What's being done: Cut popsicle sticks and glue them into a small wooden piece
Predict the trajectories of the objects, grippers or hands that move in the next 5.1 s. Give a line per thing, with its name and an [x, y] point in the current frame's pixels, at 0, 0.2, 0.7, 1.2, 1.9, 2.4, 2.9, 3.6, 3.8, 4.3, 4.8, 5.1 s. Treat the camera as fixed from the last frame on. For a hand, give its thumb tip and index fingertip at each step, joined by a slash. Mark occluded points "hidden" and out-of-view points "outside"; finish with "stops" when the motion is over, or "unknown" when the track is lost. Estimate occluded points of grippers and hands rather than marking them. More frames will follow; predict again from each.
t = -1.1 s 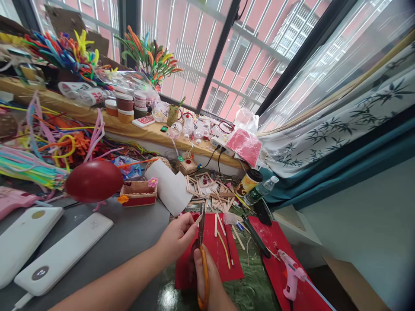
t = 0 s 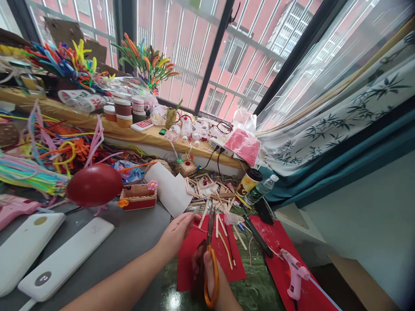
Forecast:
orange-handled scissors: [209, 250] [209, 249] [204, 248] [204, 249] [203, 248] [204, 248] [204, 247] [220, 248] [225, 248] [219, 255] [208, 251] [209, 251]
short popsicle stick: [193, 217] [196, 216] [199, 222] [199, 222] [198, 221] [198, 221] [197, 221] [194, 215] [197, 215] [199, 219] [203, 222] [201, 223]
left hand: [195, 215]/[199, 221] [199, 219]/[199, 224] [200, 225]/[196, 235] [199, 226]/[194, 237] [197, 225]/[192, 236] [197, 224]/[193, 235] [197, 224]/[192, 235] [194, 218]/[192, 228] [196, 219]/[194, 229] [200, 223]/[202, 228] [203, 228]/[201, 235] [202, 229]/[198, 236]
right hand: [206, 251]/[195, 261] [204, 251]/[196, 260] [197, 254]/[192, 245] [195, 256]/[192, 244] [193, 257]/[190, 245] [197, 251]/[193, 247] [197, 251]/[193, 249] unknown

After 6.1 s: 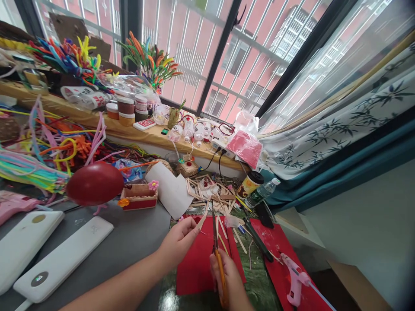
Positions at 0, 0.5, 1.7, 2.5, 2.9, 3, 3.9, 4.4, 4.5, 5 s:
orange-handled scissors: [217, 252] [219, 257] [205, 254] [207, 255] [206, 254] [206, 254] [208, 255] [221, 255] [232, 255] [247, 266]
left hand: [201, 227]/[195, 235] [198, 222]/[201, 232] [203, 227]/[202, 235] [203, 228]/[201, 236] [202, 229]/[201, 237] [201, 229]/[201, 237] [201, 232]/[199, 240] [198, 225]/[197, 234] [197, 225]/[199, 234] [202, 229]/[206, 231]
right hand: [210, 253]/[209, 257] [212, 265]/[205, 268] [199, 262]/[196, 250] [201, 263]/[195, 255] [202, 262]/[195, 254] [202, 262]/[196, 254] [203, 261]/[200, 256] [217, 262]/[224, 264] [232, 266]/[237, 265] [252, 268]/[245, 255]

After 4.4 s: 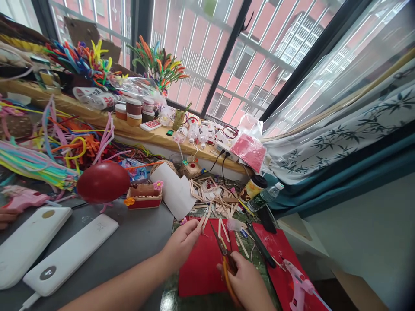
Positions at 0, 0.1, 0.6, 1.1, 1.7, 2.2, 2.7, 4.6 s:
orange-handled scissors: [224, 257] [235, 258] [250, 270] [263, 275] [247, 269] [251, 261] [212, 243] [210, 252]
short popsicle stick: [202, 222] [202, 221] [207, 228] [212, 234] [205, 222] [203, 220] [197, 218] [204, 229]
left hand: [202, 227]/[201, 236] [202, 226]/[203, 236] [207, 231]/[210, 233] [213, 238]/[212, 245] [207, 229]/[208, 233] [204, 223]/[202, 236] [198, 222]/[196, 236] [203, 235]/[202, 251]
right hand: [220, 264]/[226, 267] [235, 269]/[239, 269] [254, 273]/[248, 259] [218, 231]/[213, 232] [260, 288]/[251, 268] [247, 268]/[247, 259] [211, 249]/[203, 249] [203, 256]/[202, 246]

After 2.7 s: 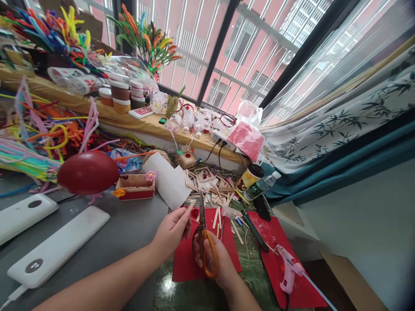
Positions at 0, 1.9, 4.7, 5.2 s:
short popsicle stick: [190, 208] [196, 219] stops
left hand: [190, 212]/[188, 226] [195, 225]/[194, 241] [197, 222]/[197, 228] [196, 222]/[191, 230]
right hand: [204, 238]/[196, 238] [196, 245]/[195, 235] unknown

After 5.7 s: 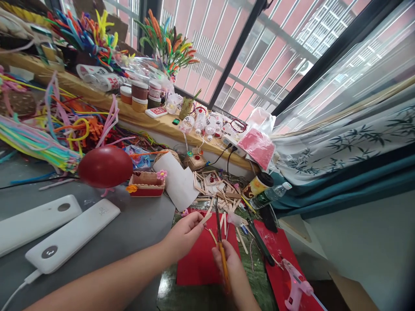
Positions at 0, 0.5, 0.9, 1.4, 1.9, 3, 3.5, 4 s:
orange-handled scissors: [235, 256] [252, 264] [275, 275] stops
short popsicle stick: [206, 219] [207, 223] [207, 225] [210, 228] [212, 229] [202, 248] [200, 256] [200, 256]
short popsicle stick: [222, 222] [222, 222] [222, 222] [222, 222] [222, 222] [224, 219] [227, 227] [215, 243]
left hand: [207, 221]/[204, 229] [208, 222]/[208, 232] [211, 230]/[212, 236] [218, 238]/[214, 243] [220, 246]/[217, 248] [211, 265]/[205, 269] [212, 242]/[213, 239] [215, 241]/[205, 246]

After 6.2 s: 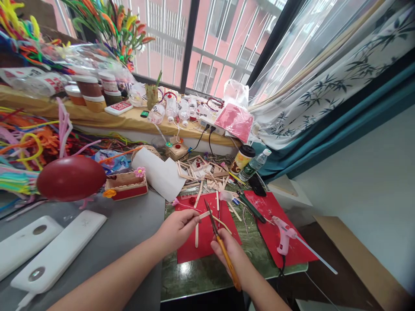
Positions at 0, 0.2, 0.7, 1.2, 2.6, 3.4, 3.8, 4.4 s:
orange-handled scissors: [219, 241] [219, 241] [220, 242] [220, 241] [232, 230] [232, 232] [225, 239] [215, 239]
short popsicle stick: [203, 216] [203, 216] [203, 217] [203, 218] [210, 237] [208, 218] [201, 211] [203, 215]
left hand: [198, 219]/[198, 226] [199, 218]/[198, 226] [198, 221]/[196, 228] [199, 221]/[198, 229] [206, 237]/[205, 244] [201, 216]/[195, 225] [191, 212]/[187, 223] [194, 218]/[189, 227]
right hand: [211, 242]/[214, 242] [211, 243]/[214, 243] [212, 243]/[216, 246] [217, 246]/[219, 250] [217, 232]/[217, 233] [221, 238]/[218, 243] [222, 248]/[211, 245] [211, 241]/[209, 247]

